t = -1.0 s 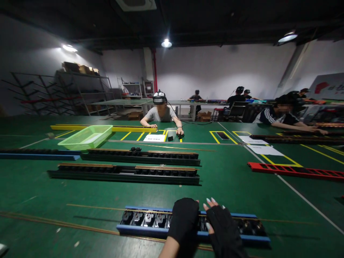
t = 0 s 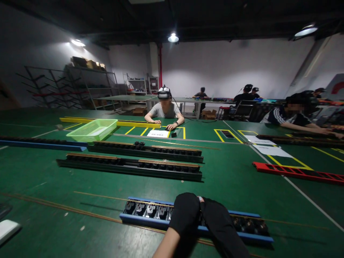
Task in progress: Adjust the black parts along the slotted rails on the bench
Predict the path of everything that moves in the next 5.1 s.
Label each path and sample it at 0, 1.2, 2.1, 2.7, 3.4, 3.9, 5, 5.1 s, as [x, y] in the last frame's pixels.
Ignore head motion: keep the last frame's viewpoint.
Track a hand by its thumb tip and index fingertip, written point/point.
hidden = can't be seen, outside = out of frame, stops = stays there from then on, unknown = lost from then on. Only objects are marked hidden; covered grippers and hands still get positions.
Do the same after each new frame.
blue slotted rail with black parts and copper rod: [192, 219] [193, 220] [194, 220] [192, 199] stops
left hand: [200, 202]/[198, 207] [199, 203]/[198, 206] [189, 206]/[190, 206] [182, 189]/[184, 190] [181, 187]/[184, 187] [180, 188]/[182, 181] [183, 188]/[185, 184] [183, 188]/[185, 184]

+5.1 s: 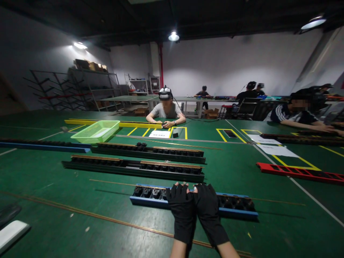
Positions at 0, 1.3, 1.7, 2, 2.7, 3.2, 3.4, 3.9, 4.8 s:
right hand: [197, 188]/[194, 189] [209, 187]/[208, 187] [208, 188]/[206, 189] [208, 188]/[207, 189] [212, 189]/[209, 185] [214, 187]/[214, 191] [214, 187]/[214, 193] stops

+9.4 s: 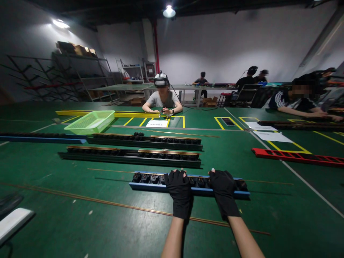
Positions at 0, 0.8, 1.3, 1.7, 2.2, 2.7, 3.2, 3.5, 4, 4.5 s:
right hand: [212, 171]/[213, 178] [220, 171]/[222, 179] [220, 171]/[222, 179] [220, 171]/[222, 180] [219, 172]/[222, 179] [212, 170]/[214, 176] [210, 171]/[212, 179] [211, 171]/[212, 179] [210, 171]/[212, 178] [211, 170]/[210, 168]

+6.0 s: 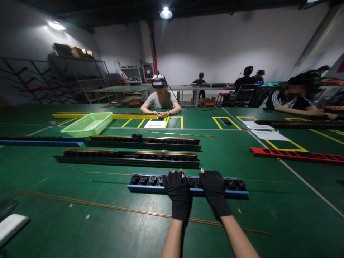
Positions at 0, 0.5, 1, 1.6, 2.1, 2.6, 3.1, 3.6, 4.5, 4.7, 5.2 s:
right hand: [202, 171]/[205, 177] [202, 170]/[205, 178] [198, 171]/[198, 174] [198, 171]/[199, 178] stops

